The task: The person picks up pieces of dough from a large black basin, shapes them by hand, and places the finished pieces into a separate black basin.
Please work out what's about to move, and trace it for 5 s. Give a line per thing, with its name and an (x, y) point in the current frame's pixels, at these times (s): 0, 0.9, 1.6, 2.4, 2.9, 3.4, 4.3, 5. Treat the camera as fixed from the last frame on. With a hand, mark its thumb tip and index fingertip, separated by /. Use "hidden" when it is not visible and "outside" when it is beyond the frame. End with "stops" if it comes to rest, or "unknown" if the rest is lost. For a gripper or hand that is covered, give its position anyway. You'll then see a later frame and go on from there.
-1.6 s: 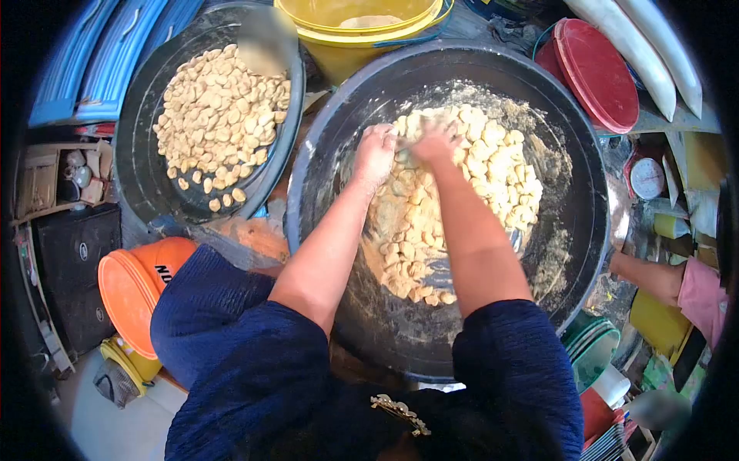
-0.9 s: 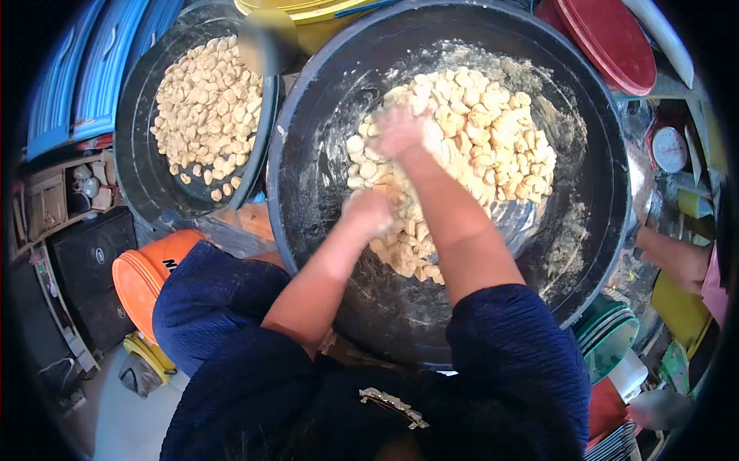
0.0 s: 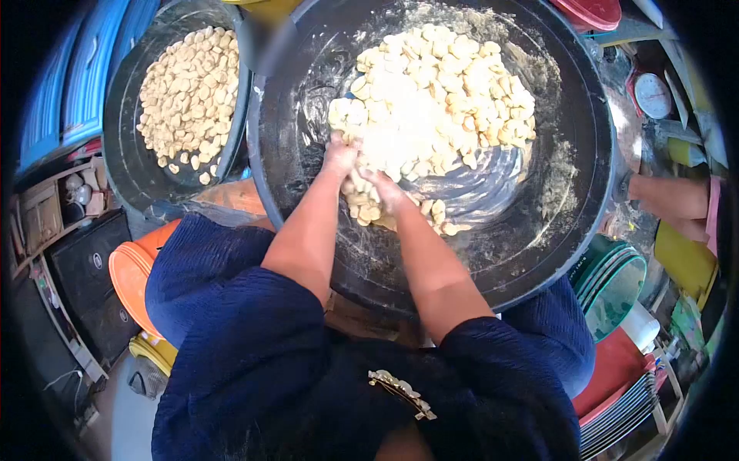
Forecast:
handful of pale dough pieces: (360, 179) (485, 306) (472, 256) (465, 277) (467, 273) (451, 258) hidden hidden
clump of pale dough pieces: hidden hidden hidden hidden hidden hidden (385, 210) (390, 182)
left hand: (356, 133)/(346, 133) (518, 297)/(532, 247) (507, 203)/(521, 191) (496, 210)/(510, 218) (510, 229)/(523, 201) (491, 207)/(491, 194) (382, 166)/(398, 177) (387, 195)/(386, 166)
right hand: (370, 172)/(376, 178) (588, 301)/(569, 242) (508, 268)/(521, 221) (504, 281)/(512, 233) (496, 279)/(496, 238) (469, 285)/(474, 257) (394, 191)/(387, 186) (392, 194)/(392, 175)

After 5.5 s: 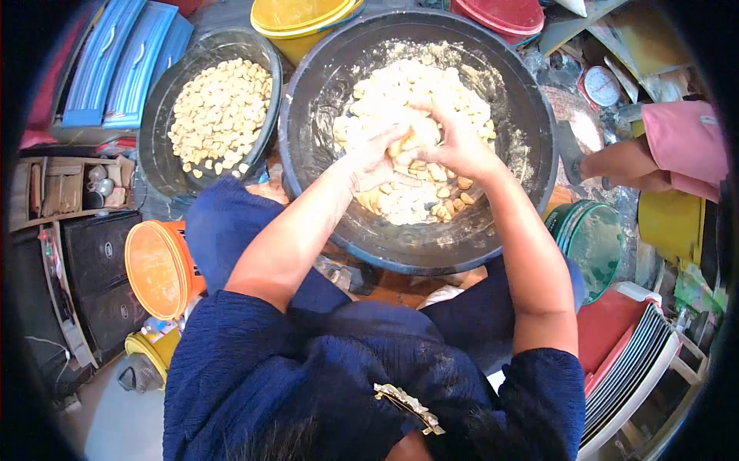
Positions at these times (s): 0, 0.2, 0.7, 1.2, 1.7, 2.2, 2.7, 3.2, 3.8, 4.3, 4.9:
clump of pale dough pieces: (413, 138) (428, 155) (417, 172) (420, 139) (411, 144) (415, 131) (405, 142) (396, 139) (402, 140) (400, 133) (384, 128)
left hand: (404, 124)/(417, 126) (417, 131)/(432, 130) (425, 150)/(434, 142) (424, 141)/(432, 118) (414, 138)/(426, 121) (417, 136)/(418, 111) (408, 130)/(415, 132) (408, 129)/(411, 126) (399, 148)/(406, 124) (402, 142)/(394, 113) (391, 135)/(385, 103)
right hand: (418, 149)/(415, 104) (429, 179)/(434, 122) (487, 121)/(487, 112) (490, 106)/(486, 97) (454, 139)/(455, 118) (442, 131)/(450, 121) (428, 132)/(428, 126) (455, 113)/(453, 97) (424, 146)/(419, 122) (441, 116)/(448, 115) (432, 171)/(429, 142)

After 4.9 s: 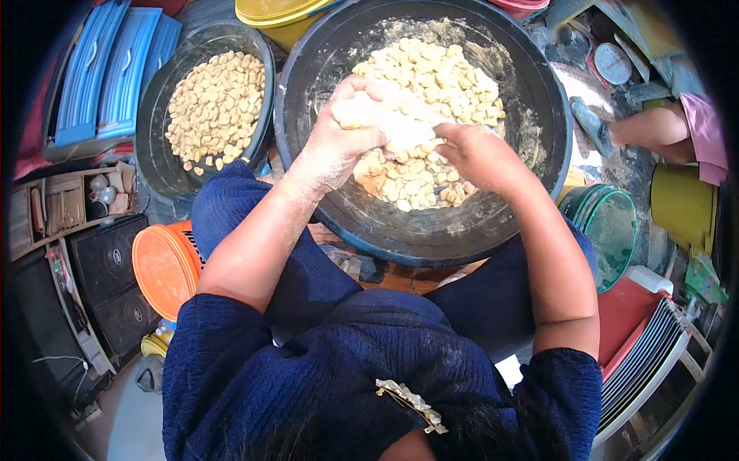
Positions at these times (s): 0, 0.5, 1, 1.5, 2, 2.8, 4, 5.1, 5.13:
clump of pale dough pieces: (381, 121) (378, 122) (399, 142) (404, 146) (384, 124) hidden hidden hidden hidden
left hand: (390, 129)/(381, 93) (392, 138)/(410, 90) (415, 156)/(415, 95) (417, 110)/(438, 113) (399, 123)/(403, 121) (358, 144)/(366, 159) (373, 156)/(370, 161) (369, 153)/(373, 151) (372, 152)/(376, 150)
right hand: (439, 163)/(434, 130) (457, 102)/(458, 72) (436, 122)/(432, 98) (427, 129)/(437, 90) (468, 88)/(464, 80) (432, 150)/(433, 165) (467, 151)/(479, 170) (391, 166)/(388, 156) (394, 162)/(392, 151)

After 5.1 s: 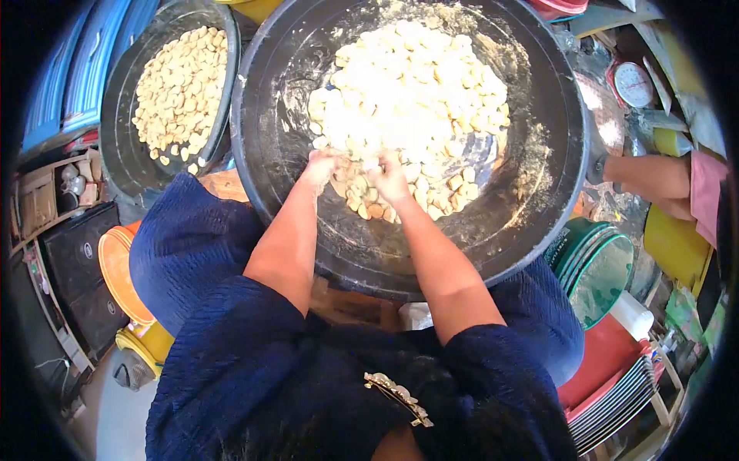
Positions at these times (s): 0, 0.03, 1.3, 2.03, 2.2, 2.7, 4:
left hand: (345, 156)/(350, 153) (348, 155)/(354, 152) (348, 175)/(354, 145) (340, 162)/(351, 146) (334, 159)/(343, 140) (354, 150)/(347, 149) (376, 153)/(396, 151)
right hand: (370, 174)/(367, 160) (373, 169)/(372, 155) (363, 183)/(360, 175) (371, 157)/(371, 143) (386, 156)/(381, 145) (456, 160)/(450, 179) (382, 205)/(380, 176)

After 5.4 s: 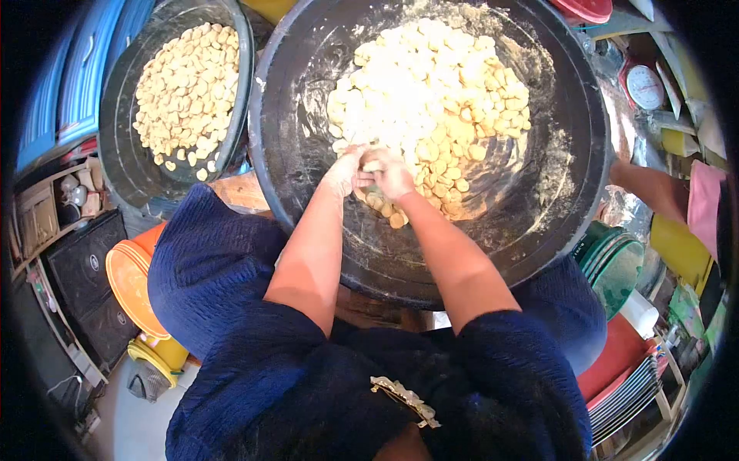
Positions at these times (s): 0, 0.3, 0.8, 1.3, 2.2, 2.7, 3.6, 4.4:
handful of pale dough pieces: (369, 166) (385, 165) (390, 156) hidden hidden hidden hidden hidden
handful of pale dough pieces: hidden hidden hidden hidden hidden (389, 196) (404, 181) (391, 172)
left hand: (365, 139)/(373, 148) (390, 133)/(402, 137) (392, 125)/(401, 127) (355, 130)/(357, 132) (357, 148)/(359, 150) (379, 154)/(390, 163) (401, 165)/(403, 181) (391, 149)/(397, 157)
right hand: (367, 172)/(371, 151) (392, 153)/(391, 135) (405, 155)/(406, 129) (422, 138)/(440, 123) (492, 162)/(494, 168) (410, 161)/(390, 167) (424, 173)/(426, 156) (394, 167)/(390, 165)

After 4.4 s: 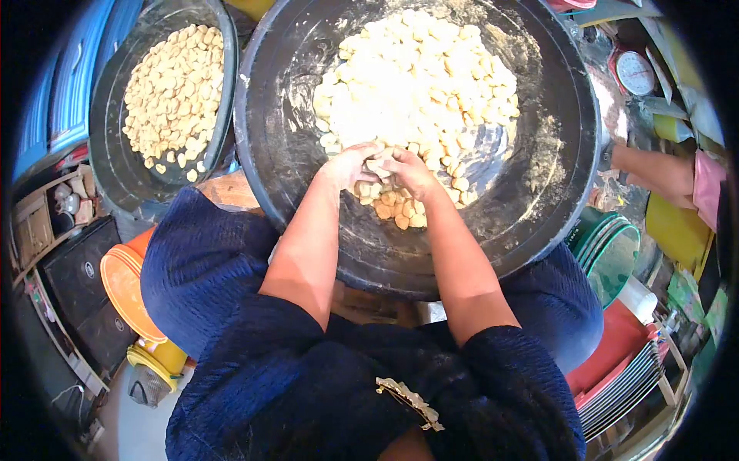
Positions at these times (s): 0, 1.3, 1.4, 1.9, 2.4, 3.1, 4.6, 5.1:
handful of pale dough pieces: (379, 164) (389, 150) (390, 148) (378, 157) (401, 156) hidden hidden hidden
left hand: (378, 141)/(385, 148) (380, 144)/(387, 142) (374, 145)/(383, 142) (377, 171)/(377, 155) (397, 149)/(403, 139) (344, 122)/(337, 113) (382, 175)/(382, 173) (364, 164)/(363, 165)
right hand: (381, 158)/(378, 156) (404, 149)/(402, 136) (436, 135)/(432, 129) (391, 152)/(394, 140) (432, 150)/(429, 143) (408, 171)/(408, 158) (445, 157)/(447, 146) (418, 169)/(418, 169)

